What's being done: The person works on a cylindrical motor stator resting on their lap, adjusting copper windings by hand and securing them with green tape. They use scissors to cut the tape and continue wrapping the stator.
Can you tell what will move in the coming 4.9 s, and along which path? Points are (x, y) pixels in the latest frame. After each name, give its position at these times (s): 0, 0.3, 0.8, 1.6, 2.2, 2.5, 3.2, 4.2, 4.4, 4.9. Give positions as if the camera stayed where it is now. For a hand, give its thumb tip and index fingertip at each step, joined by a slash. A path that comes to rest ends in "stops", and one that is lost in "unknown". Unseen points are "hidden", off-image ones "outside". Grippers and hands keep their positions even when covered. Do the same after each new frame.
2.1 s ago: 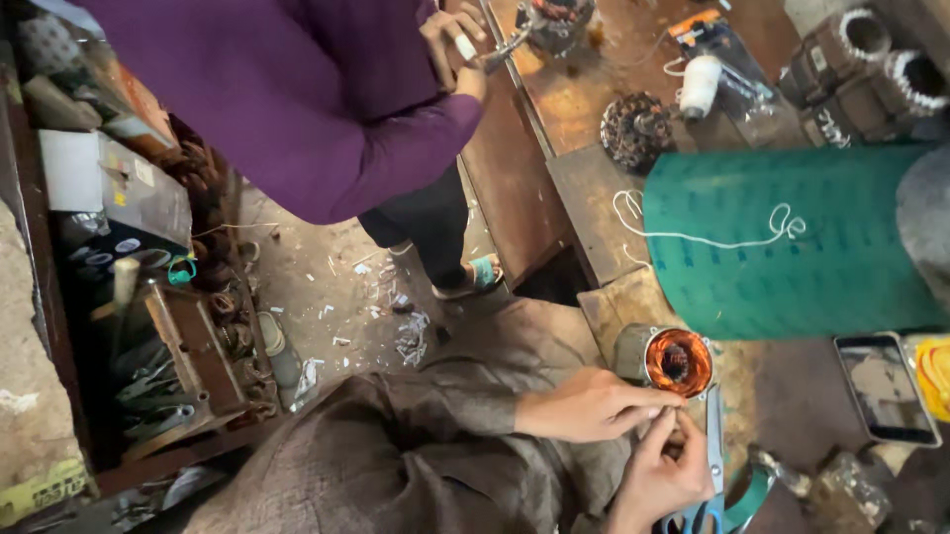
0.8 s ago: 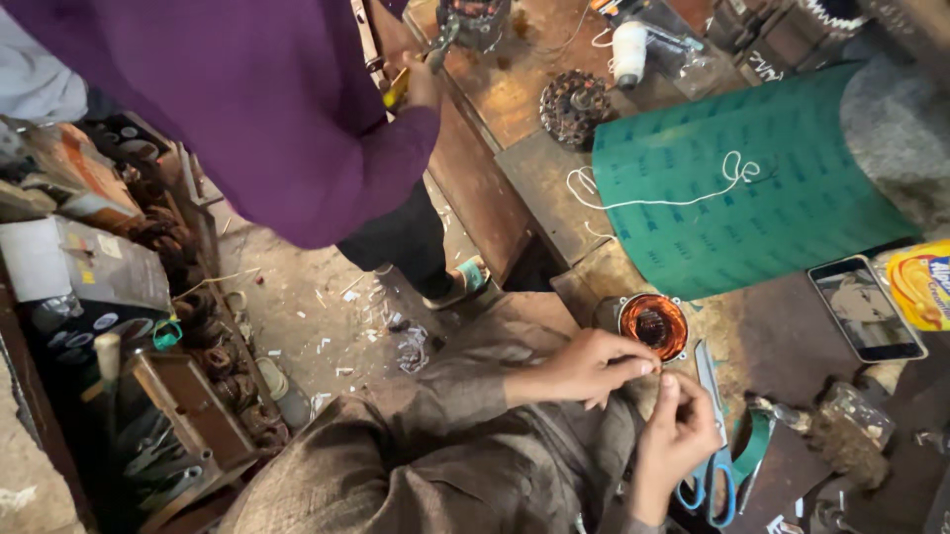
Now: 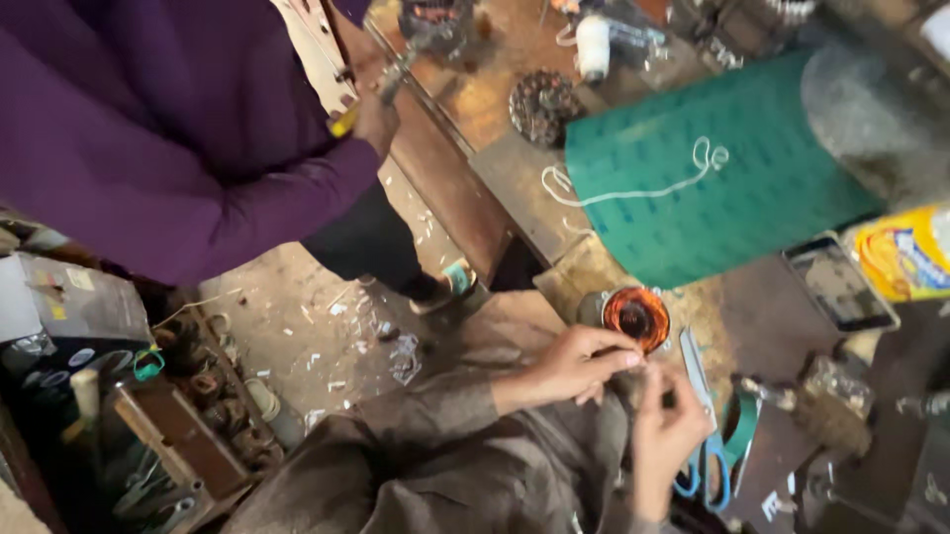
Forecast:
copper-wound motor stator: (632, 319) (637, 315) (634, 312) (636, 318) (657, 292) (672, 299) (666, 312) (673, 317) stops
left hand: (630, 354)/(640, 359) (628, 363)/(642, 349) (634, 355)/(639, 349) (630, 361)/(641, 355) (638, 359)/(649, 332) (638, 353)/(642, 335) (628, 316)/(633, 270) (632, 376)/(641, 370) (632, 398)/(641, 390) (615, 358)/(614, 345)
right hand: (654, 363)/(655, 359) (644, 369)/(650, 367) (651, 358)/(649, 364) (635, 371)/(625, 364) (656, 346)/(655, 349) (682, 356)/(676, 353) (687, 389)/(690, 346) (714, 380)/(718, 383) (679, 381)/(672, 384) (672, 413)/(665, 417)

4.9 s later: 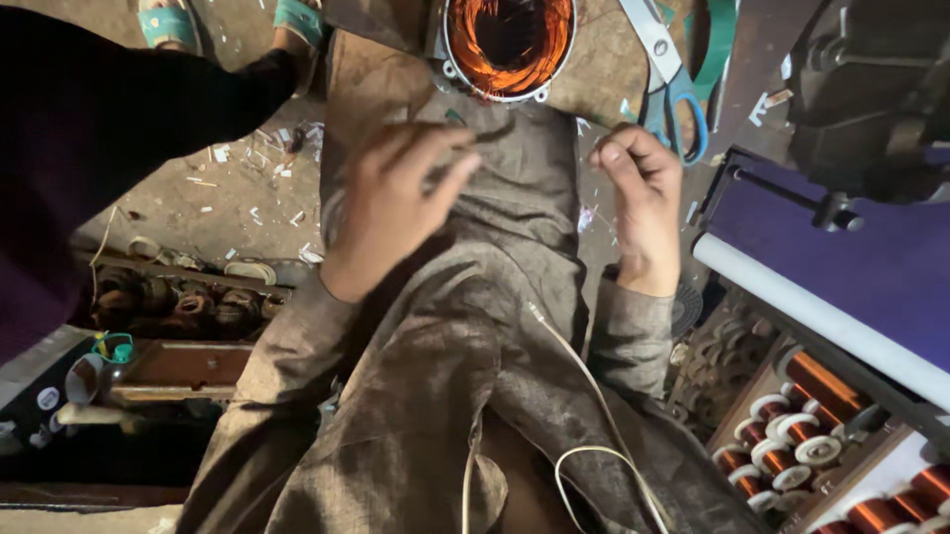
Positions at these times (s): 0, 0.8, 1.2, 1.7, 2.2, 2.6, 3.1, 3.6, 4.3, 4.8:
copper-wound motor stator: (506, 39) (489, 60) (489, 66) (481, 44) (513, 44) (513, 44) (513, 44) (513, 44) (513, 44) (527, 62)
green tape strip: (717, 47) (717, 47) (717, 47) (717, 47) (717, 47) (673, 52) (595, 169) (618, 182) (709, 143) (656, 99)
left hand: (479, 154)/(467, 137) (504, 132)/(411, 9) (504, 130)/(403, 13) (501, 139)/(376, 7) (384, 124)/(367, 93) (626, 231)/(630, 209) (576, 182)/(581, 176) (555, 197)/(542, 186) (545, 150)/(559, 120) (544, 105)/(541, 93)
right hand: (600, 147)/(595, 155) (528, 110)/(577, 73) (535, 120)/(571, 101) (651, 103)/(671, 120) (679, 101)/(717, 91) (672, 90)/(717, 73) (598, 184)/(641, 141) (592, 180)/(598, 180) (650, 139)/(665, 144) (600, 121)/(652, 108)

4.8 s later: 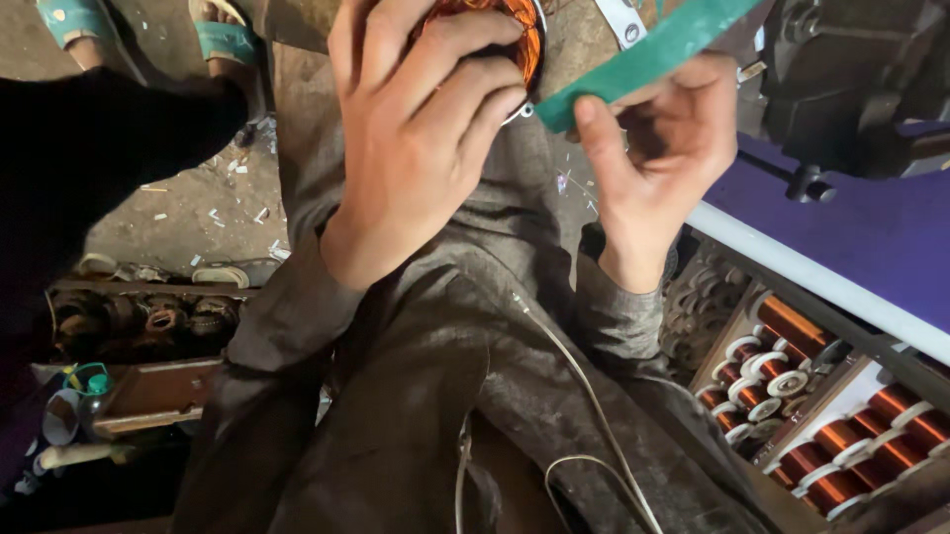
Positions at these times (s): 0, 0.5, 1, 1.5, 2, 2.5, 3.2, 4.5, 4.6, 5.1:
copper-wound motor stator: (478, 47) (453, 59) (448, 69) (438, 49) (438, 49) (438, 49) (438, 49) (437, 97) (437, 97) (427, 109)
green tape strip: (650, 56) (603, 51) (585, 32) (602, 40) (696, 79) (649, 106) (649, 63) (612, 64) (593, 61) (557, 69)
left hand: (511, 89)/(505, 75) (495, 96)/(496, 80) (512, 115)/(487, 72) (426, 131)/(391, 89) (558, 227)/(533, 132) (527, 189)/(511, 144) (495, 179)/(475, 167) (500, 152)/(498, 138) (502, 153)/(495, 144) (509, 157)/(496, 148)
right hand: (583, 95)/(646, 72) (546, 97)/(621, 74) (551, 82)/(619, 61) (568, 83)/(614, 62) (605, 169)/(655, 163) (624, 119)/(639, 125) (620, 72)/(637, 66) (575, 70)/(591, 81) (566, 68)/(590, 81) (541, 70)/(559, 63)

